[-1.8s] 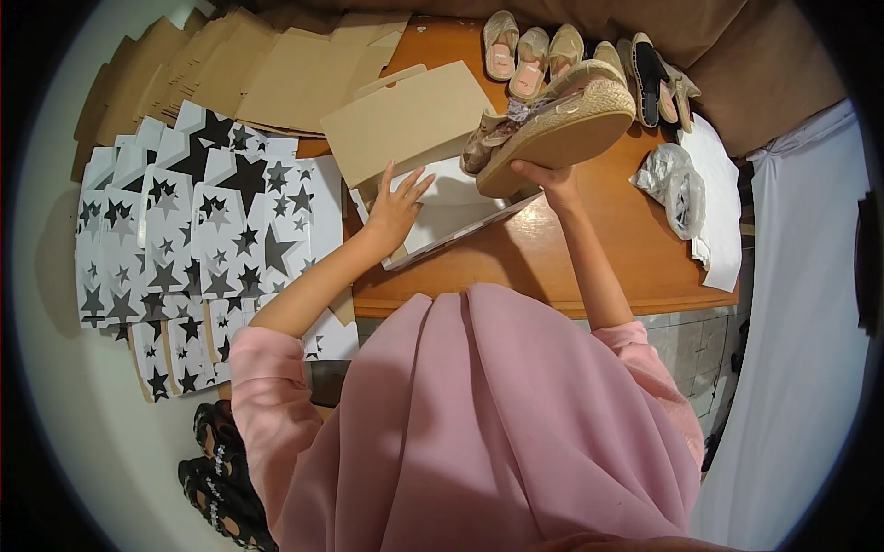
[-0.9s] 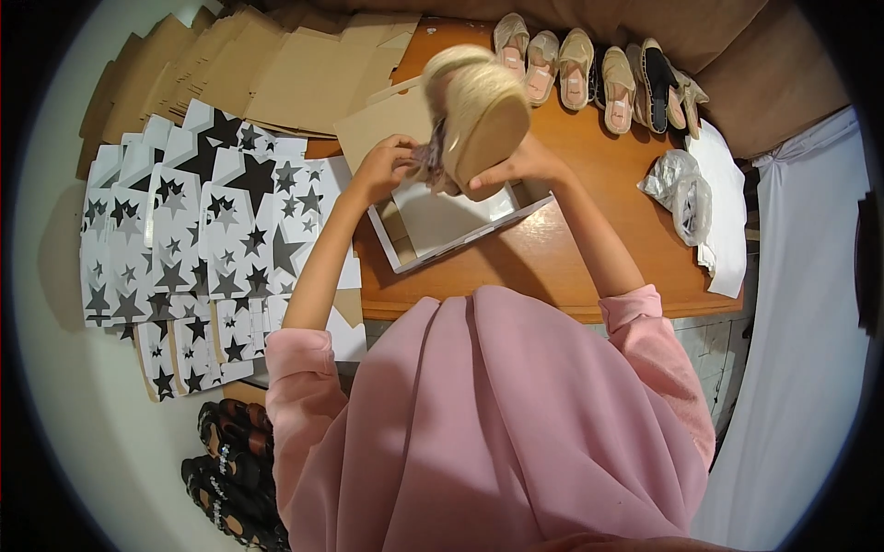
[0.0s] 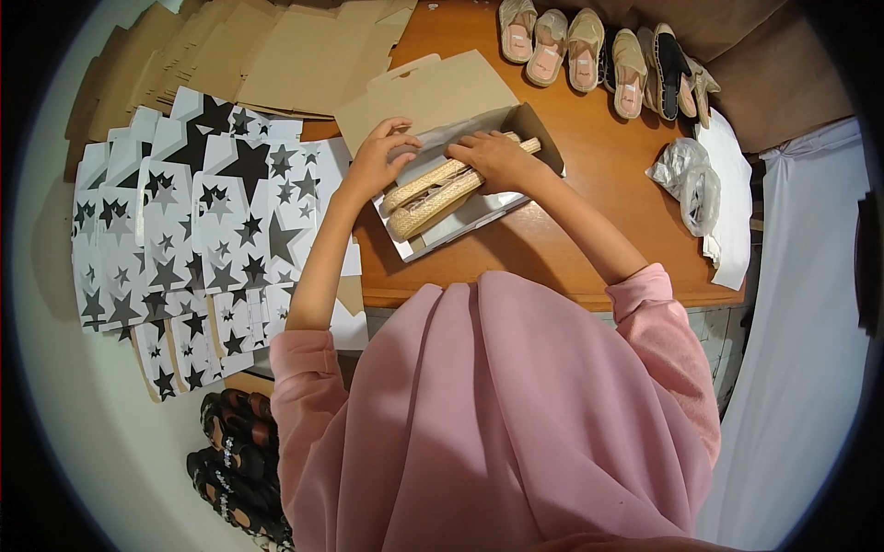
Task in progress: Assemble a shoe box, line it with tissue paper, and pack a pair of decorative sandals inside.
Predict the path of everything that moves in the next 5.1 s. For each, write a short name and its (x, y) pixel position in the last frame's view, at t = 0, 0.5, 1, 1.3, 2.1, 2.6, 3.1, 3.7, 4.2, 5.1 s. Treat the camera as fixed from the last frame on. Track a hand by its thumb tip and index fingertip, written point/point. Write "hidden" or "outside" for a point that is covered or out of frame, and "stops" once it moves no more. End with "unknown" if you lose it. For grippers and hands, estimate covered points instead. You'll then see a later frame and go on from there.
decorative beige espadrille sandal: (446, 197) (450, 199) (458, 195) (472, 215) (475, 217) (475, 217) (473, 218) (474, 213) (473, 207) (479, 207)
decorative beige espadrille sandal: (437, 177) (440, 179) (449, 174) (450, 169) (454, 176) (459, 171) (469, 164) stops
white tissue paper lining: (439, 142) (489, 230) stops
left hand: (412, 160)/(416, 144) (392, 190)/(352, 139) (384, 208)/(375, 146) (393, 202)/(387, 162) (394, 211)/(404, 185) (418, 211)/(415, 187) (423, 218)/(418, 191) (440, 230)/(427, 196) (441, 243)/(427, 220) (419, 224)/(393, 191)
right hand: (478, 187)/(450, 157) (479, 184)/(452, 160) (492, 186)/(463, 157) (491, 202)/(462, 150) (482, 174)/(468, 157) (489, 162)/(482, 153) (508, 211)/(503, 198) (495, 195)/(497, 190) (491, 187)/(488, 183) (541, 176)/(534, 162)

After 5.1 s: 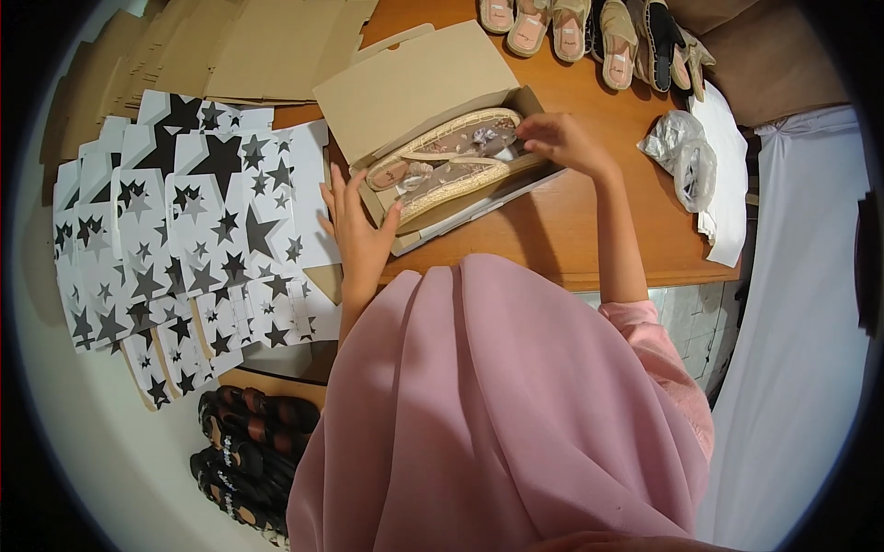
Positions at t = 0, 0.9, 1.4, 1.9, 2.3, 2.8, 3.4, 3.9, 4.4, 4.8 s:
white tissue paper lining: (470, 213) (470, 213) (470, 213) (470, 213) (467, 208) (467, 211) (465, 215) (467, 216) (471, 199) (468, 193)
left hand: (397, 208)/(367, 176) (392, 193)/(355, 153) (423, 217)/(403, 181) (436, 239)/(434, 231) (444, 225)/(441, 226) (448, 220)/(438, 217) (431, 198)/(425, 177) (432, 187)/(422, 165) (451, 210)/(441, 204) (443, 200)/(430, 194)
right hand: (524, 152)/(516, 136) (503, 179)/(496, 164) (505, 180)/(496, 160) (509, 183)/(497, 163) (512, 191)/(502, 179) (517, 205)/(507, 199) (516, 207)/(507, 203) (515, 210)/(501, 204) (505, 188)/(499, 182) (507, 176)/(505, 165)

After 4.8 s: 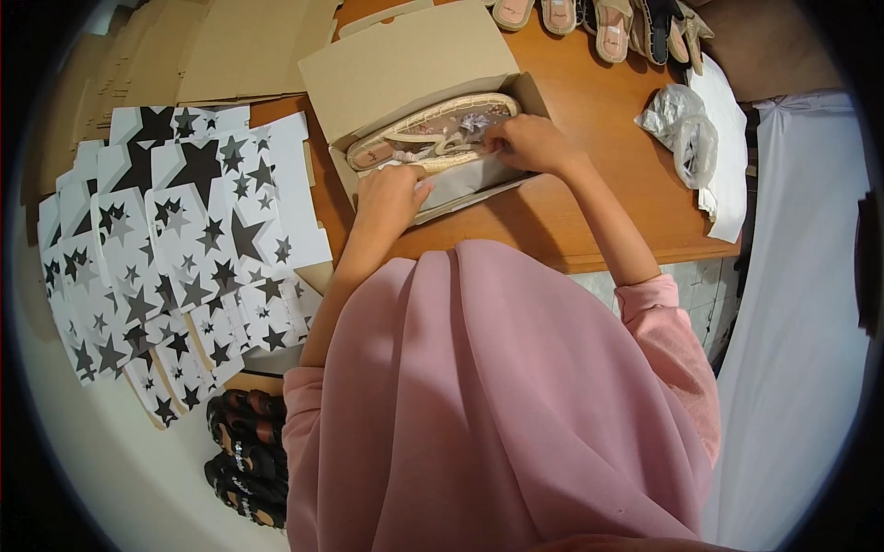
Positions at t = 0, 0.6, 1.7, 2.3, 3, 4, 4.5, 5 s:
star-patterned shoe box: (428, 119) (428, 119) (428, 119) (428, 119) (429, 119) (574, 116) (587, 113) (578, 116)
decorative beige espadrille sandal: (442, 160) (440, 157) (439, 151) (592, 154) stops
white tissue paper lining: (459, 181) (455, 176) (459, 170) (452, 166) (452, 165) (575, 165) (586, 165) (585, 167)
left hand: (432, 188)/(419, 183) (420, 173)/(418, 160) (407, 179)/(441, 165) (415, 182)/(438, 165) (414, 183)/(438, 161) (537, 164)/(553, 157) (549, 158)/(564, 155) (550, 162)/(569, 159)
right hand: (498, 158)/(496, 147) (496, 151)/(494, 144) (497, 146)/(478, 114) (490, 155)/(470, 128) (478, 154)/(466, 124) (608, 171)/(617, 149) (679, 162)/(681, 148) (684, 158)/(687, 152)

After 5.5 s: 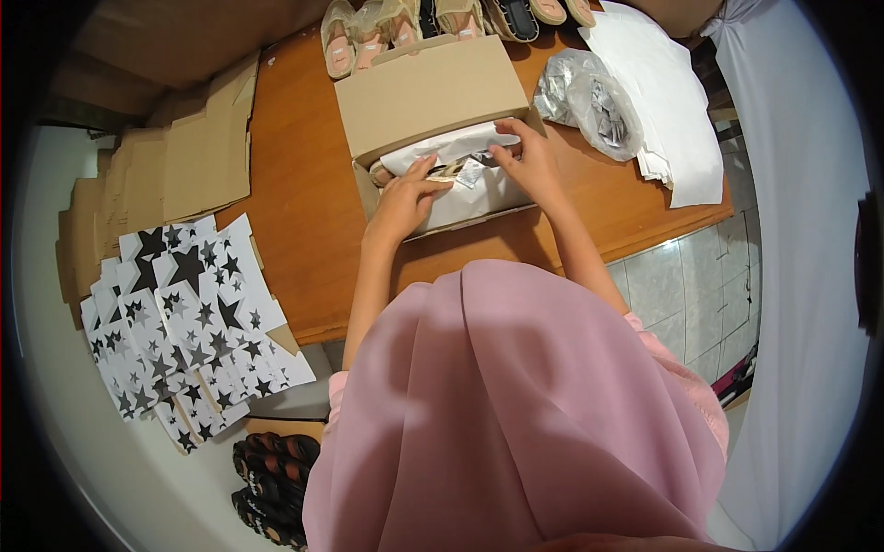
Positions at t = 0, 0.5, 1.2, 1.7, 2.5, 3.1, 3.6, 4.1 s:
star-patterned shoe box: (442, 141) (442, 141) (442, 141) (442, 144) (442, 141) (457, 167) stops
left hand: (429, 198)/(449, 184) (441, 197)/(449, 186) (439, 198)/(446, 188) (388, 182)/(359, 161) (389, 146)/(345, 134) (327, 170)/(366, 171) (448, 229)/(405, 174) (445, 227)/(411, 174)
right hand: (493, 153)/(496, 133) (506, 156)/(498, 146) (512, 153)/(504, 140) (516, 150)/(529, 114) (499, 135)/(524, 102) (543, 113)/(525, 102) (518, 169)/(518, 139) (506, 213)/(501, 174)

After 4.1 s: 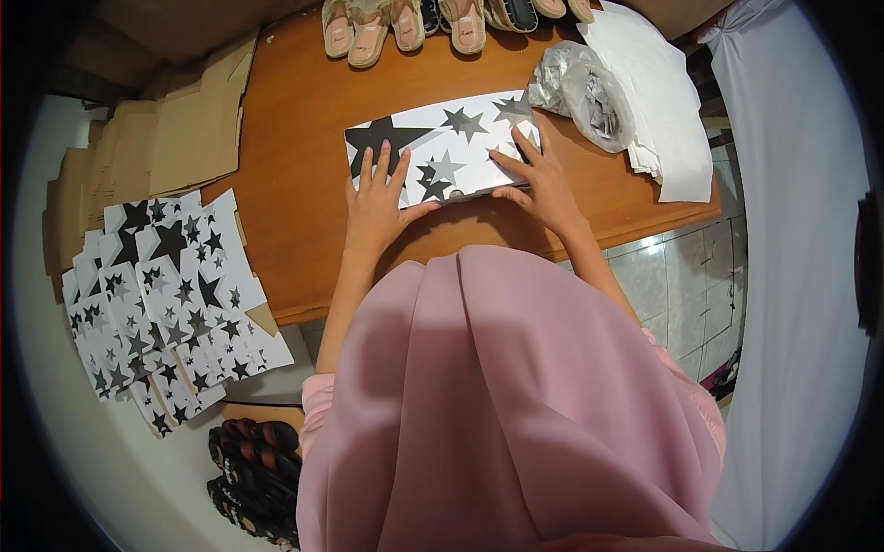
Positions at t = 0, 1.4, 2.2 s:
left hand: (434, 207)/(402, 151) (436, 212)/(447, 169) (448, 209)/(444, 172)
right hand: (496, 195)/(493, 155) (483, 196)/(464, 166) (472, 202)/(461, 181)

